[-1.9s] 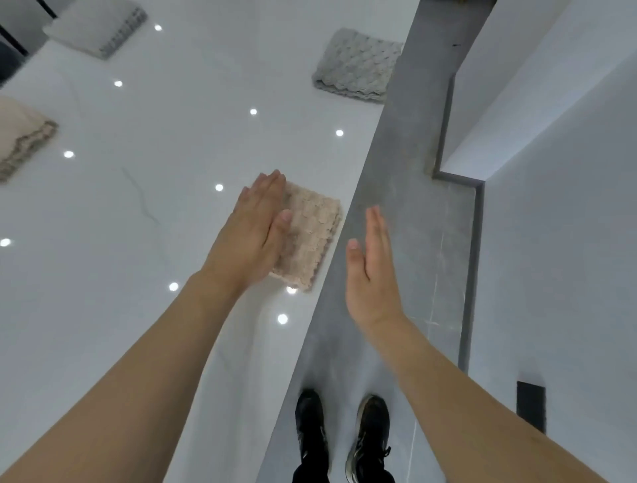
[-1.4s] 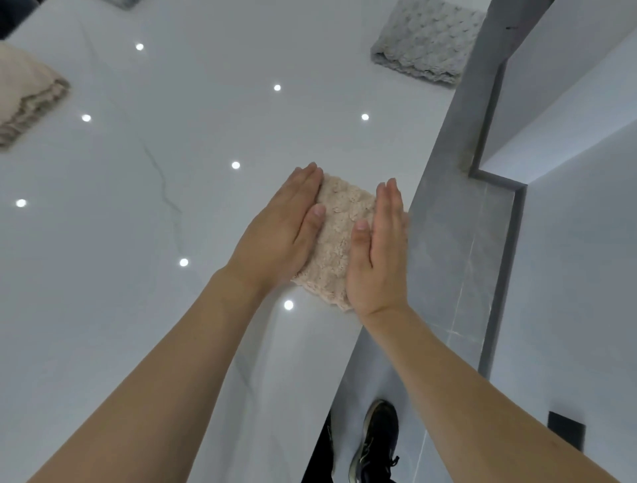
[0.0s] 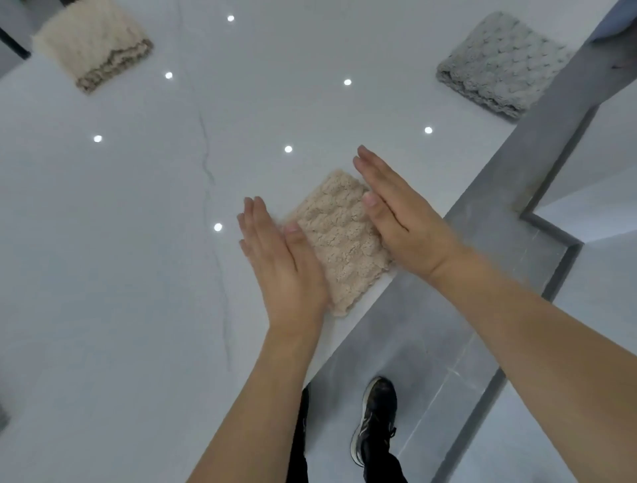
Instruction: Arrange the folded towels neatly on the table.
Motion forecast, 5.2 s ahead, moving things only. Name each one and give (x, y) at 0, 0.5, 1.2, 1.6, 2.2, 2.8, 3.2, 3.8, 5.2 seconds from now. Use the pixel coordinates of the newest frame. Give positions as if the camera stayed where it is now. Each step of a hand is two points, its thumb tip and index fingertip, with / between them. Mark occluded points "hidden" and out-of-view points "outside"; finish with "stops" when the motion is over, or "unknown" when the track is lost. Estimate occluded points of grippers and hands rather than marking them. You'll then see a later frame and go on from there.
gray folded towel: (504, 65) (504, 65) (504, 65) (504, 65) (504, 65) (498, 66) (491, 76) (503, 70) (503, 53)
left hand: (283, 227)/(254, 199) (310, 235)/(271, 218) (306, 210)/(273, 178) (379, 147)/(343, 118) (453, 80)/(413, 64) (498, 49)/(455, 46) (475, 71)/(435, 62) (507, 33)/(500, 18) outside
right hand: (367, 193)/(358, 159) (348, 207)/(337, 176) (399, 187)/(387, 158) (437, 132)/(421, 100) (540, 11)/outside (517, 25)/(491, 14) (530, 31)/(512, 15) (545, 33)/(559, 17) outside

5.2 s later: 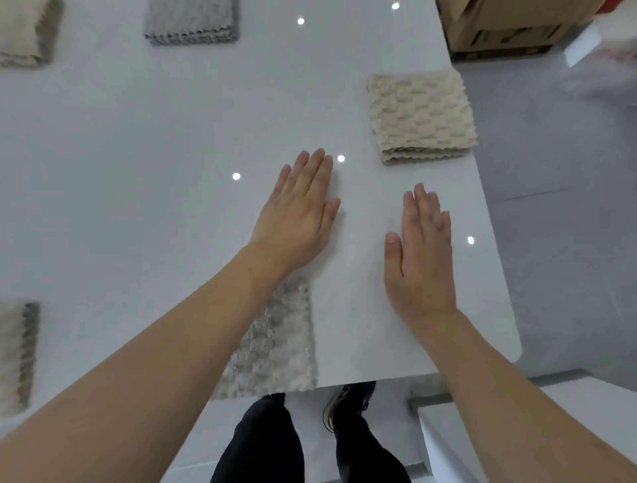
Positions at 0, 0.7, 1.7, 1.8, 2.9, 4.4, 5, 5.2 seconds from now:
beige folded towel: (420, 116) (415, 119) (398, 136) (402, 134) (400, 135) (435, 169) stops
left hand: (331, 196)/(322, 156) (388, 119)/(363, 93) (353, 140)/(320, 149) (382, 132)/(345, 145) (392, 115)/(365, 150) outside/(214, 24) (212, 11)/(216, 59) (173, 12)/(157, 49)
right hand: (396, 230)/(411, 193) (465, 114)/(463, 81) (419, 53)/(383, 46) (415, 58)/(374, 57) (390, 44)/(343, 59) outside/(141, 29) outside/(99, 5) outside

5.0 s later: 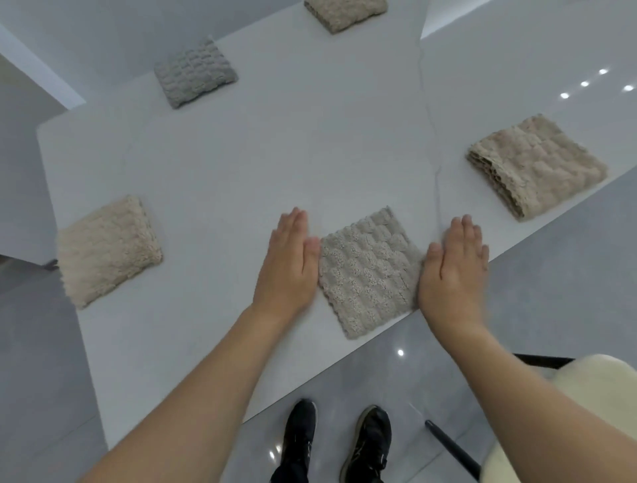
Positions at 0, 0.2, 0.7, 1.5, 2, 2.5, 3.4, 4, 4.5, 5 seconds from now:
beige folded towel: (536, 166) (536, 166) (536, 166) (536, 166) (536, 166) (539, 163) (525, 174) (529, 172) (529, 173) (534, 168)
left hand: (312, 236)/(300, 212) (356, 223)/(359, 195) (376, 232)/(390, 206) (396, 189)/(388, 155) (463, 169)/(433, 143) (537, 136)/(494, 122) (504, 159)/(464, 144) (533, 129)/(540, 110) (533, 133)/(540, 118) (496, 116)/(491, 92)
right hand: (438, 244)/(458, 219) (406, 254)/(438, 231) (394, 255)/(434, 236) (519, 248)/(548, 218) (568, 160)/(567, 133) (579, 118)/(559, 96) (578, 137)/(563, 118) (584, 144)/(600, 132) (572, 155)/(596, 140) (617, 150)/(635, 135)

